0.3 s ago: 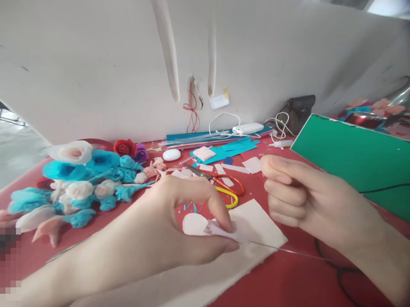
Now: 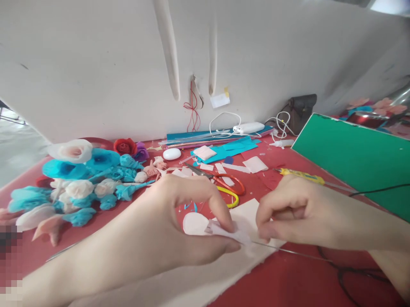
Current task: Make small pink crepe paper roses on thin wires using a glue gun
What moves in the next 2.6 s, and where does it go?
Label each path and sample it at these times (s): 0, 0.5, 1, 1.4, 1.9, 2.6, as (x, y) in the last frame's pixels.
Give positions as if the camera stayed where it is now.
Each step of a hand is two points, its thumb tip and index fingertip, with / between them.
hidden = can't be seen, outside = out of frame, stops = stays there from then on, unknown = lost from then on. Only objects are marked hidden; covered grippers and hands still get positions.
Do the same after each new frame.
right hand: (258, 227)/(258, 229) (277, 174)/(281, 192) (272, 167)/(288, 197) (255, 225)/(249, 223) (253, 224)/(239, 219) (262, 220)/(264, 214)

